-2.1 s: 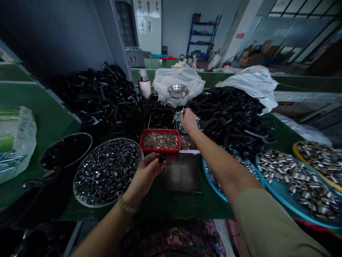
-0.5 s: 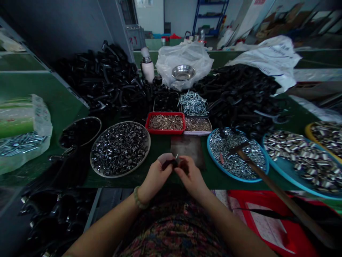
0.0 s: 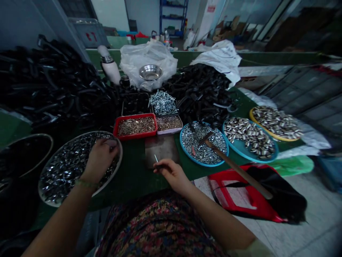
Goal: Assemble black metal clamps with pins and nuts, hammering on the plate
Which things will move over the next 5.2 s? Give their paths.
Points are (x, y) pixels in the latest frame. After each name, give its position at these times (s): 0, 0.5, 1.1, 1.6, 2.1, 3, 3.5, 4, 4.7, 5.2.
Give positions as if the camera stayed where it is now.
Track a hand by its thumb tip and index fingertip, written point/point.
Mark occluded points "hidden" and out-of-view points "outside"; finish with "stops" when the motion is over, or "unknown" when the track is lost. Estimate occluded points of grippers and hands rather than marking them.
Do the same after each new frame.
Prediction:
small black cap: (159, 168) (190, 166) (229, 163) (189, 165) (179, 161) (168, 167) (169, 174) (169, 171) (171, 167) (170, 162)
silver bolt: (156, 159) (186, 157) (227, 154) (185, 157) (172, 159) (160, 163) (159, 168) (165, 181) (164, 165) (162, 158)
dark metal collar: (112, 148) hidden hidden (183, 152) (173, 159) (164, 165) (164, 170) (165, 168) (166, 166) (166, 160)
left hand: (121, 147)/(121, 147) (186, 155)/(186, 147) (210, 161)/(211, 164) (184, 152)/(180, 152) (162, 159)/(165, 162) (157, 166)/(156, 161) (156, 168)/(156, 166) (154, 187)/(163, 177) (156, 166)/(158, 167) (152, 155)/(161, 151)
right hand: (160, 170)/(156, 167) (193, 170)/(187, 162) (231, 164)/(230, 160) (192, 168)/(188, 163) (176, 162)/(172, 158) (169, 168)/(166, 166) (168, 173)/(166, 170) unknown

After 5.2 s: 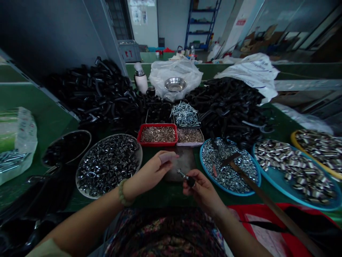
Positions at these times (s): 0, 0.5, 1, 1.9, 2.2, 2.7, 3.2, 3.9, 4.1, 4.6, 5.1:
small black cap: (191, 181) (186, 189) (183, 188) (183, 187) (185, 178) (185, 179) (195, 179) (195, 177) (196, 177) (192, 170) (194, 175)
silver bolt: (183, 175) (179, 183) (178, 182) (177, 177) (180, 170) (180, 172) (188, 175) (190, 169) (191, 170) (186, 163) (189, 166)
dark metal collar: (186, 178) (182, 186) hidden hidden (181, 173) (181, 173) (190, 177) (192, 172) (193, 173) (189, 166) (191, 170)
small silver nut: hidden hidden hidden (174, 168) (178, 162) (178, 169) (183, 172) (188, 166) (189, 167) (184, 160) (188, 164)
left hand: (174, 170)/(182, 168) (177, 182)/(178, 176) (177, 180)/(175, 179) (176, 162)/(173, 161) (178, 160)/(177, 159) (177, 171)/(179, 165) (175, 174)/(184, 176) (127, 123)/(127, 116) (115, 121)/(110, 110) (120, 110)/(114, 105) (120, 114)/(111, 102)
right hand: (190, 182)/(188, 178) (186, 189)/(183, 186) (186, 196)/(179, 189) (187, 189)/(181, 183) (187, 183)/(181, 175) (190, 185)/(180, 179) (194, 184)/(189, 175) (198, 177)/(196, 172) (198, 178)/(196, 173) (193, 171)/(192, 167) (198, 183)/(187, 174)

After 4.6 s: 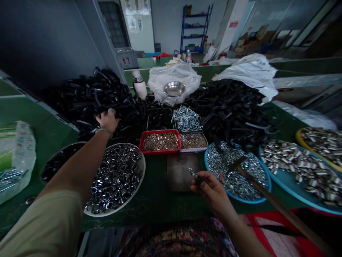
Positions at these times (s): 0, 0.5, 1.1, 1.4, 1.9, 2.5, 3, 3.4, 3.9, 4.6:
wooden-handled hammer: (266, 193) (266, 193) (266, 193) (266, 193) (266, 193) (266, 193) (266, 193) (266, 193) (266, 193) (274, 205)
small black cap: (199, 181) (201, 187) (205, 195) (201, 207) (200, 205) (191, 190) (186, 182) stops
silver bolt: (192, 173) (196, 176) (200, 186) (195, 199) hidden hidden hidden hidden hidden hidden
dark metal collar: (196, 176) (198, 182) (202, 189) hidden hidden hidden hidden hidden hidden hidden
small silver nut: (190, 170) (194, 174) (198, 183) hidden hidden hidden hidden hidden hidden hidden
black clamp lever: (113, 114) (109, 116) (185, 196) (188, 193) (188, 195) (184, 177) (186, 174) stops
small rivet pin: hidden hidden hidden hidden hidden hidden (180, 151) (182, 154) (187, 166) (188, 173)
left hand: (121, 118)/(114, 114) (121, 124)/(112, 112) (199, 182)/(191, 172) (197, 203)/(194, 185) (198, 205)/(191, 183) (185, 188)/(189, 172) (185, 186)/(187, 170) (185, 186)/(186, 168) stops
right hand: (200, 182)/(198, 177) (206, 194)/(194, 185) (207, 197)/(202, 190) (205, 214)/(199, 207) (202, 207)/(199, 193) (172, 144)/(172, 144) (179, 148)/(178, 147) (184, 150)/(184, 150) (187, 163)/(186, 163) (216, 171)/(216, 162)

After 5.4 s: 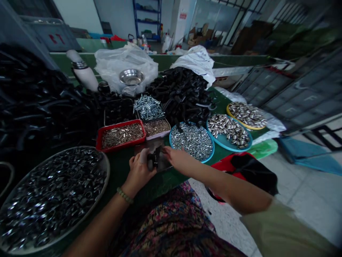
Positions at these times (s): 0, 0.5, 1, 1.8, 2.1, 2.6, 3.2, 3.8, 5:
wooden-handled hammer: (184, 168) (216, 155) stops
small black cap: (151, 166) (142, 147) (141, 152) (138, 159) (137, 160) hidden hidden hidden hidden
black clamp lever: (151, 158) (152, 155) (151, 155) (146, 157) (145, 157) (145, 154) (147, 161) (150, 181) (143, 167)
black curved clamp handle: hidden hidden hidden hidden hidden hidden (190, 120) (171, 175) (137, 151)
shiny metal sleeve: hidden hidden hidden (150, 153) (146, 154) (145, 150) (143, 146) (149, 157) hidden
left hand: (154, 166)/(152, 151) (146, 145)/(153, 142) (153, 151)/(140, 141) (151, 159)/(136, 141) (150, 159)/(138, 140) (154, 155)/(152, 145) (147, 148)/(146, 149) (152, 158)/(153, 157) (146, 168)/(152, 158)
right hand: (168, 155)/(164, 151) (221, 136)/(223, 136) unknown

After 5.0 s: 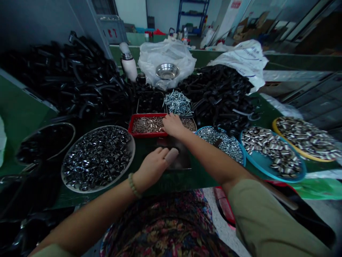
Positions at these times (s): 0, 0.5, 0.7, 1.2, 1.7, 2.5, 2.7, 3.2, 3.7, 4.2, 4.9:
wooden-handled hammer: (251, 176) (251, 176) (251, 176) (251, 176) (251, 176) (246, 172) (246, 173) (220, 169) (218, 166) (212, 168) (207, 169)
black clamp lever: (163, 160) (165, 160) (165, 160) (165, 160) (165, 160) (170, 159) (171, 159) (172, 160) (173, 160) (168, 157) (169, 158)
black curved clamp handle: (163, 143) (165, 149) (165, 149) (165, 149) (165, 149) (174, 149) (175, 149) (172, 146) (172, 147) (169, 149) (172, 148)
left hand: (168, 162)/(175, 154) (150, 121)/(152, 118) (153, 124)/(155, 122) (154, 123)/(155, 122) (153, 120)/(156, 118) (170, 150)/(174, 146) (172, 151)/(177, 149) (168, 161)/(173, 152) (167, 162)/(173, 150) (168, 162)/(167, 141) (168, 162)/(171, 147)
right hand: (163, 126)/(164, 124) (162, 135)/(162, 135) (161, 139)/(161, 140) (182, 145)/(180, 144) (183, 148)/(183, 150) (216, 153)/(217, 145) (224, 158)/(225, 152) (196, 156)/(192, 151) (196, 152)/(191, 146) (185, 155)/(179, 151) (190, 155)/(186, 151)

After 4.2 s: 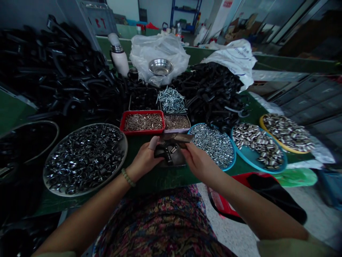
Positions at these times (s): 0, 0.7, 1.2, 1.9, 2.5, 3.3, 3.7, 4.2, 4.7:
wooden-handled hammer: (206, 163) (201, 164) (237, 163) (232, 158) stops
small black cap: (169, 161) hidden hidden (157, 145) (157, 146) (157, 144) (157, 144) hidden hidden
black curved clamp handle: (163, 146) (166, 145) (171, 157) stops
shiny metal sleeve: (174, 150) (174, 151) (171, 147) (167, 141) stops
left hand: (162, 158)/(161, 138) (162, 159)/(165, 144) (165, 149)/(166, 150) (162, 159)/(165, 151) (162, 159)/(164, 151) (165, 141)/(165, 142) (162, 160)/(165, 152) (173, 119)/(172, 122) (176, 116)/(175, 117)
right hand: (179, 151)/(173, 147) (184, 151)/(180, 147) (198, 153)/(194, 151) (177, 140)/(177, 142) (180, 133)/(182, 138) (184, 141)/(183, 143) (181, 141)/(179, 142) (182, 124)/(184, 123) (178, 119)/(178, 118)

